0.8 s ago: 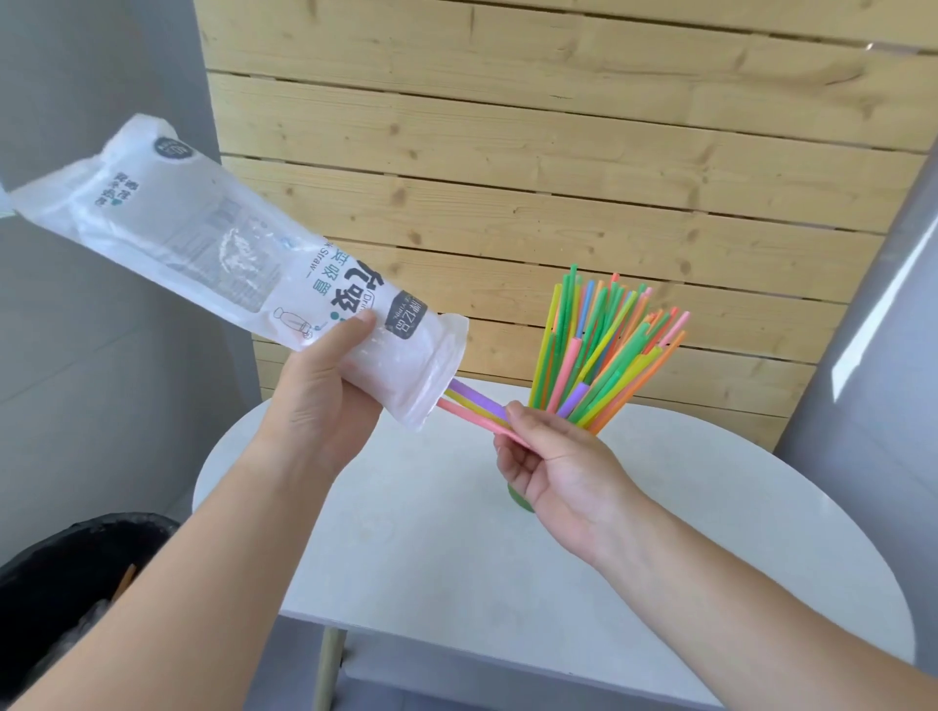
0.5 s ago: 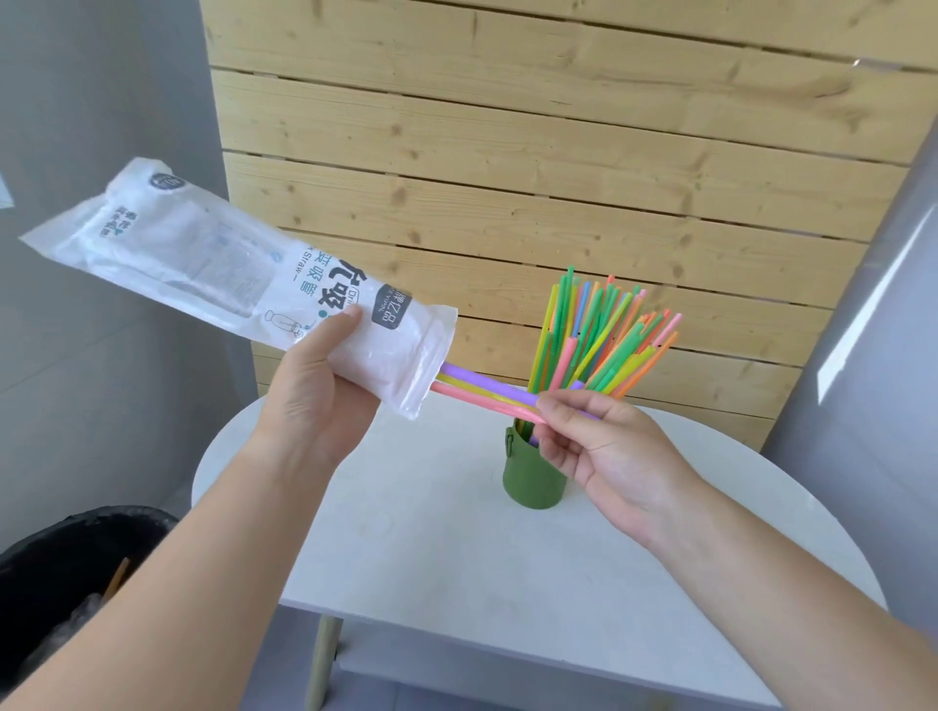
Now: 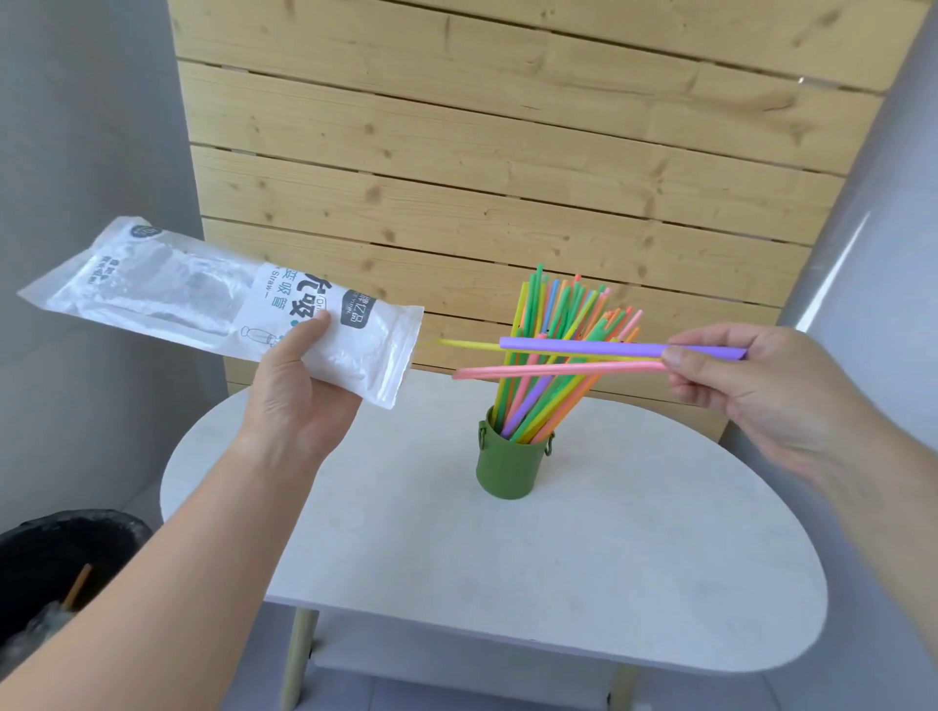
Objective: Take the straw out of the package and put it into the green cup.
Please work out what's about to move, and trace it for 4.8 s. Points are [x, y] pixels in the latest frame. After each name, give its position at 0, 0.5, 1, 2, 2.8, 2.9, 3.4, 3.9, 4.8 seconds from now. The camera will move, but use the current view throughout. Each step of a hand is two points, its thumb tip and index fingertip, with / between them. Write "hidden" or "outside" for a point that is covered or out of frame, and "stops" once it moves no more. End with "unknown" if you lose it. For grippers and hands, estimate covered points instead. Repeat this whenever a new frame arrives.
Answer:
white plastic straw package: [234, 308] [244, 306] [250, 306] [250, 309] [255, 311] [253, 311] [257, 315] [261, 315] [265, 320]
small bunch of purple, pink and yellow straws: [598, 356] [620, 365] [590, 363] [558, 366] [551, 359] [548, 358] [540, 352] [538, 361] hidden
left hand: [344, 319]/[340, 298] [352, 321]/[349, 301] [358, 323]/[356, 303] [356, 324]/[353, 306] [356, 329]/[357, 309] [354, 329]/[355, 310] [356, 333]/[356, 313] [360, 333]/[363, 318] [362, 335]/[363, 318]
right hand: [664, 359]/[664, 353] [674, 347]/[678, 342] [631, 332]/[635, 331] [584, 344]/[589, 335] [569, 340]/[570, 327] [567, 336]/[568, 324] [553, 332]/[552, 317] [549, 345]/[538, 332] [573, 284]/[548, 280]

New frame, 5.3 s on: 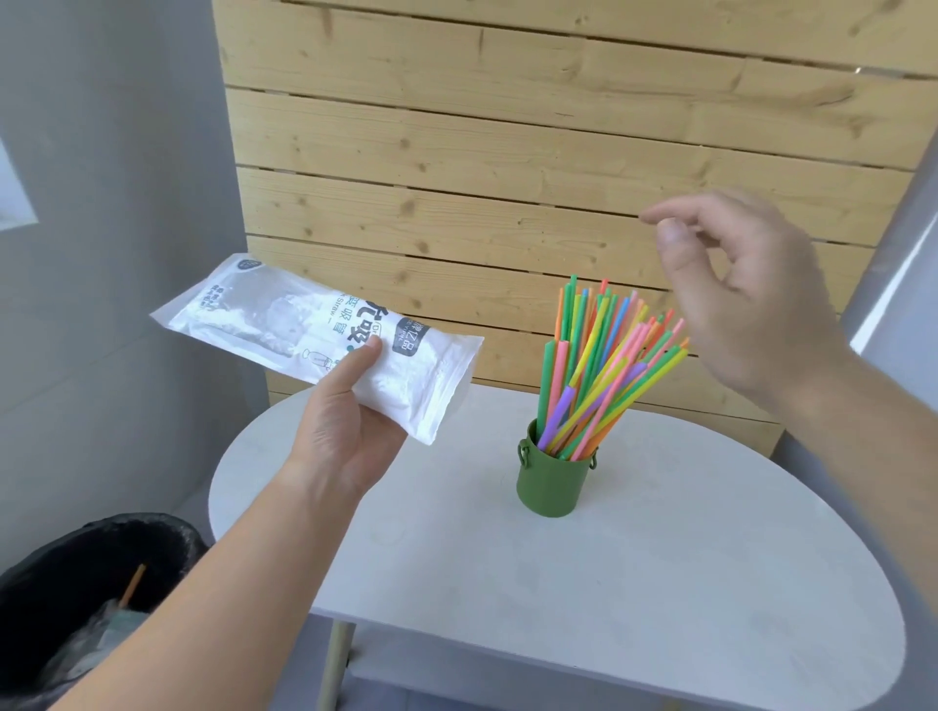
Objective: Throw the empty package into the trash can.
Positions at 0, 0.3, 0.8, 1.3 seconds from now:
white plastic straw package: [322, 339] [283, 354] [100, 465] [62, 609]
left hand: [394, 346]/[407, 325] [337, 367]/[365, 347] [103, 444]/[123, 447] outside
right hand: [672, 223]/[642, 228] [423, 335]/[426, 384] [261, 455]/[240, 476] [138, 538]/[156, 550]

